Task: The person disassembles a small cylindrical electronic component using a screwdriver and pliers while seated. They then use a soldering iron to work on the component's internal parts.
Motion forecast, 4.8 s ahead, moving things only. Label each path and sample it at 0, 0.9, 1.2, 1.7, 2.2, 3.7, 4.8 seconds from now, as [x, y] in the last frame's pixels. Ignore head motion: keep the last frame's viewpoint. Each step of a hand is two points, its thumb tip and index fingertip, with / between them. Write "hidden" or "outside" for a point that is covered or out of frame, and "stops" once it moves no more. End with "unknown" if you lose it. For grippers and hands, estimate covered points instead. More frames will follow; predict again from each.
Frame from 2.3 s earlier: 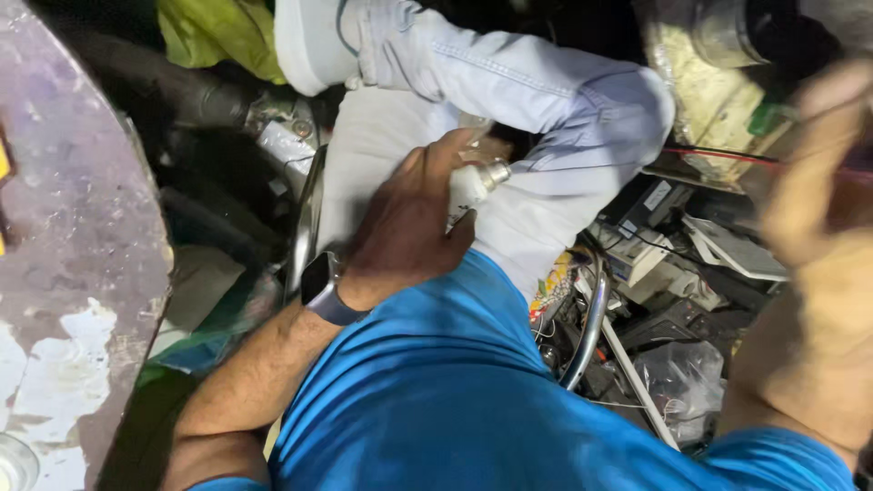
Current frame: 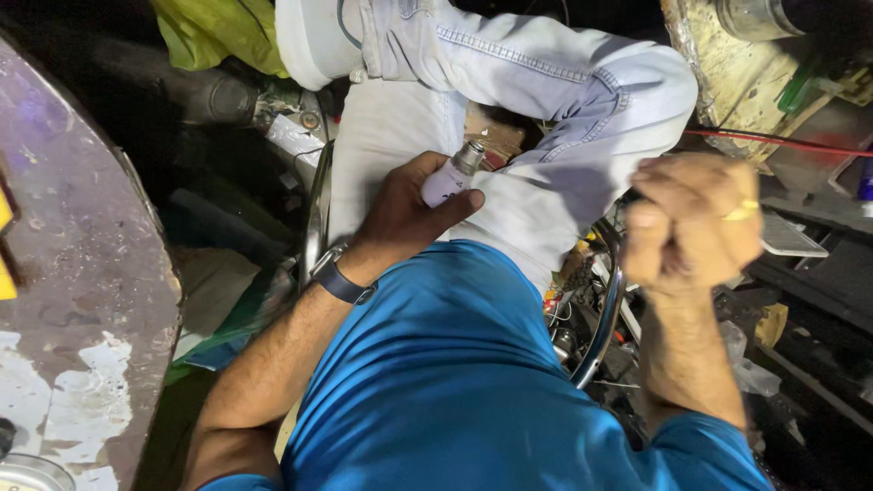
white plastic bulb housing: [445, 184] [436, 202] [415, 194] [445, 185] [434, 191] [431, 193] [424, 182]
metal bulb base cap: [469, 157] [445, 180] [416, 164] [452, 161] [440, 167] [439, 173] [430, 161]
yellow screwdriver: hidden hidden hidden [485, 209] [478, 207] [478, 215] [444, 187]
left hand: [478, 202]/[464, 187] [477, 216]/[470, 188] [460, 199]/[453, 177] [462, 214]/[466, 172] [471, 194]/[460, 156] [464, 199]/[451, 171] [465, 173]/[447, 122]
right hand: [679, 184]/[689, 162] outside outside [499, 228]/[486, 196] [486, 222]/[477, 190] [491, 239]/[482, 205] [458, 218]/[422, 157]

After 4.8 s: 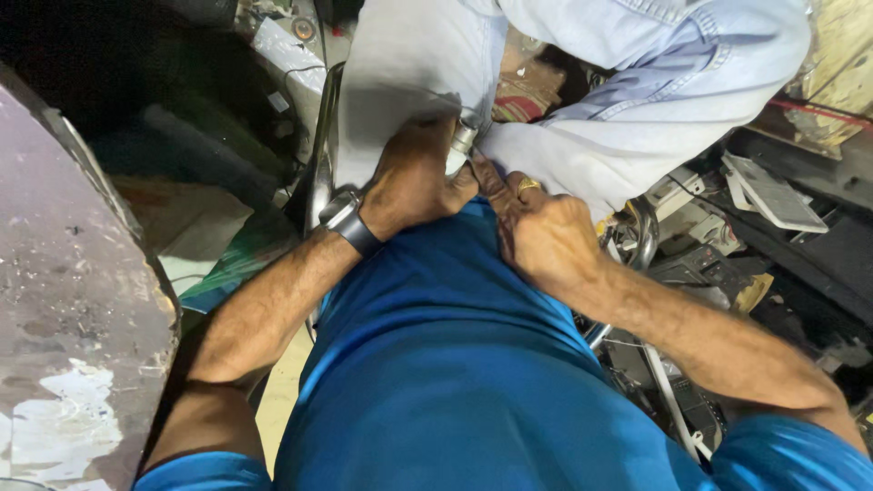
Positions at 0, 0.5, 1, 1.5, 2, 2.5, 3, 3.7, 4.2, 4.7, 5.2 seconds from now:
white plastic bulb housing: [456, 158] [461, 166] [470, 173] [458, 153] [474, 172] [476, 184] [472, 182] [475, 187] [459, 156] [463, 163] [469, 165]
metal bulb base cap: [465, 134] [473, 141] [482, 148] [467, 131] [484, 147] [495, 163] [491, 161] [490, 167] [468, 133] [473, 140] [476, 142]
yellow screwdriver: [477, 166] [484, 185] [495, 196] [477, 175] [504, 194] [514, 210] [508, 207] [502, 212] [486, 190] stops
left hand: [505, 153]/[491, 87] [514, 169]/[500, 116] [517, 172]/[519, 101] [501, 143]/[485, 83] [514, 171]/[511, 95] [514, 192]/[519, 146] [514, 194]/[521, 145] [519, 193]/[514, 147] [479, 169]/[466, 125] [497, 159]/[480, 108] [507, 169]/[484, 122]
right hand: [489, 203]/[455, 127] [473, 194]/[455, 163] [485, 198]/[454, 146] [463, 178]/[435, 108] [475, 188]/[464, 148] [501, 215]/[494, 163] [498, 217]/[493, 168] [495, 223]/[476, 173] [485, 196]/[446, 129] [472, 181]/[458, 159] [457, 166]/[444, 133]

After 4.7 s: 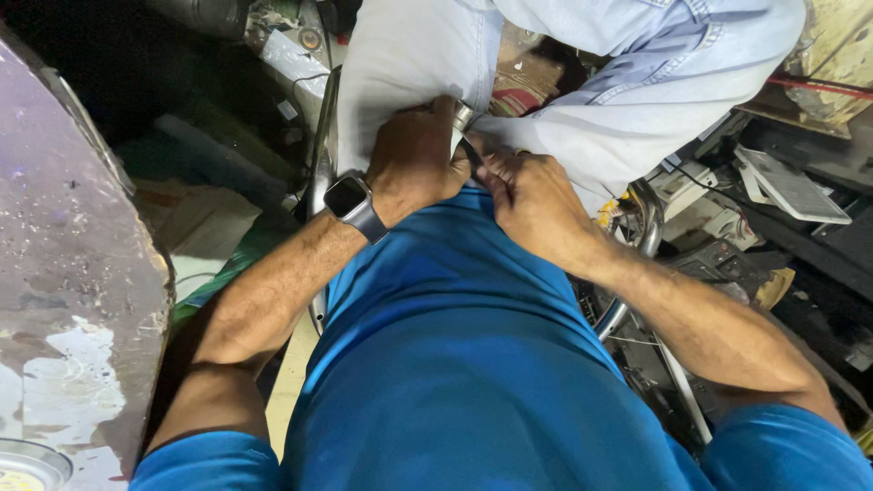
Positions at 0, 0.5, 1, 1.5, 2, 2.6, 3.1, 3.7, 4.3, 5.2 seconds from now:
white plastic bulb housing: [454, 140] [459, 142] [473, 152] [474, 168] [459, 150] [477, 162] [473, 166] [465, 153] hidden hidden
metal bulb base cap: [462, 117] [466, 118] [482, 130] [487, 142] [467, 120] [490, 141] [489, 145] [475, 125] [477, 127] [473, 107]
yellow screwdriver: [475, 158] [475, 161] [501, 179] [505, 185] [484, 161] [511, 184] [505, 187] [498, 162] hidden hidden
left hand: [487, 135]/[469, 86] [497, 145]/[472, 99] [502, 159]/[495, 107] [505, 182]/[497, 129] [497, 156]/[475, 98] [513, 173]/[513, 119] [507, 173]/[506, 127] [492, 157]/[482, 101] [497, 136]/[489, 91] [515, 99]/[498, 39]
right hand: [461, 155]/[448, 135] [445, 139]/[433, 110] [476, 176]/[471, 124] [500, 197]/[485, 166] [467, 147]/[449, 116] [503, 194]/[491, 154] [506, 198]/[487, 154] [508, 179]/[478, 136] [517, 192]/[482, 135] [472, 146]/[452, 69]

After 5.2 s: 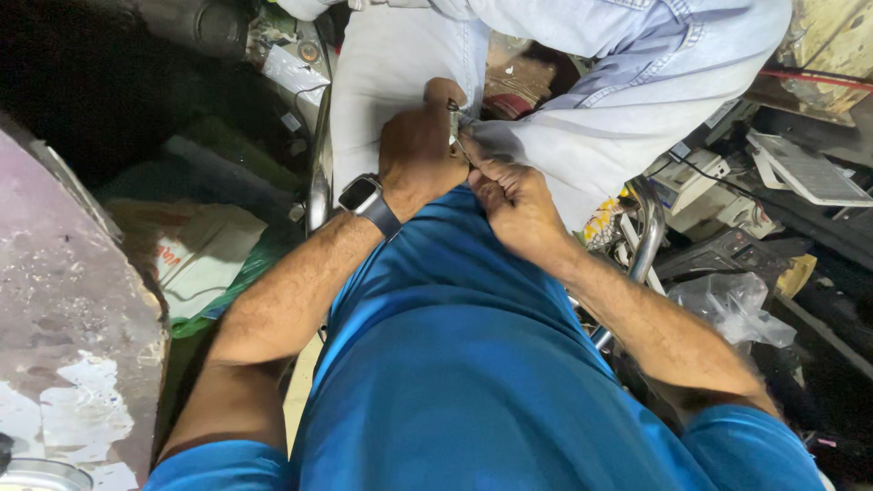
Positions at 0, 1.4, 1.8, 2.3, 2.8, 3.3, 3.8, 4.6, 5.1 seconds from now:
white plastic bulb housing: hidden [473, 160] [460, 145] [465, 145] [472, 160] [481, 171] [466, 150] [477, 157] [477, 165]
metal bulb base cap: [453, 120] [479, 138] [462, 126] [469, 123] [487, 141] [492, 150] [471, 129] [489, 137] [493, 147]
left hand: [493, 110]/[472, 55] [508, 150]/[493, 103] [490, 129]/[468, 92] [513, 127]/[490, 73] [511, 177]/[495, 141] [517, 166]/[509, 125] [490, 140]/[479, 102] [516, 170]/[502, 133] [508, 177]/[506, 133]
right hand: [451, 159]/[427, 87] [506, 204]/[477, 148] [478, 173]/[458, 149] [473, 160]/[456, 110] [501, 198]/[498, 157] [511, 214]/[493, 163] [477, 175]/[462, 134] [505, 197]/[503, 159] [512, 209]/[507, 172]

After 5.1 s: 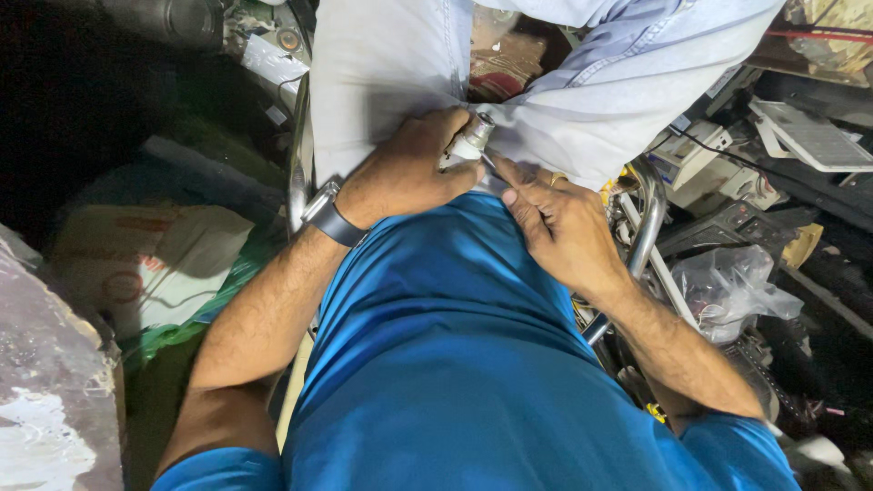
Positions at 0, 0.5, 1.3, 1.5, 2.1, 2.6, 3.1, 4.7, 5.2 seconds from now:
white plastic bulb housing: [461, 150] [460, 144] [462, 152] [456, 144] [438, 127] [443, 129] [452, 144] [450, 130] [455, 110]
metal bulb base cap: [477, 130] [475, 123] [475, 125] [464, 119] [445, 101] [449, 105] [472, 118] [459, 93] [457, 85]
yellow screwdriver: [496, 173] [492, 168] hidden hidden hidden hidden [547, 112] hidden hidden
left hand: [494, 161]/[490, 113] [494, 154]/[489, 103] [493, 149]/[483, 113] [493, 139]/[483, 98] [488, 98]/[466, 67] [489, 115]/[471, 68] [503, 174]/[499, 7] [528, 139]/[494, 97] [504, 95]/[479, 75]
right hand: [501, 194]/[494, 156] [497, 194]/[492, 153] [496, 194]/[478, 140] [491, 183]/[462, 127] [461, 158]/[443, 113] [450, 147]/[425, 110] [504, 97]/[505, 81] unknown

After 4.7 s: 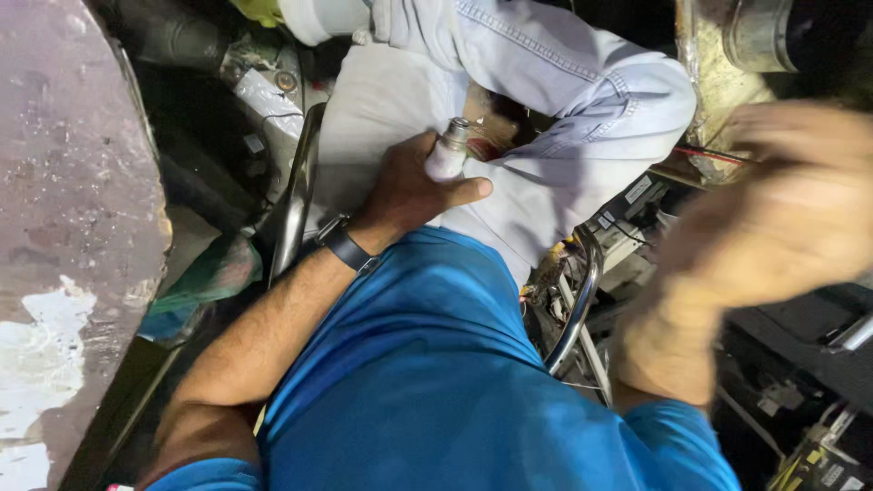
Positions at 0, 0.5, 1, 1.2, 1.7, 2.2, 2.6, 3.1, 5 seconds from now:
white plastic bulb housing: [443, 161] [447, 149] [453, 132] [454, 127] [262, 123] hidden hidden hidden hidden
metal bulb base cap: [456, 134] [458, 124] [476, 67] [502, 60] [507, 112] [514, 131] [511, 147] [517, 154] [496, 154]
left hand: [505, 176]/[480, 144] [488, 144]/[470, 127] [500, 97]/[494, 61] [509, 114]/[490, 84] [294, 134]/[248, 101] [172, 151]/[133, 122] [487, 177]/[492, 137] [496, 150]/[499, 134] [489, 181]/[512, 127]

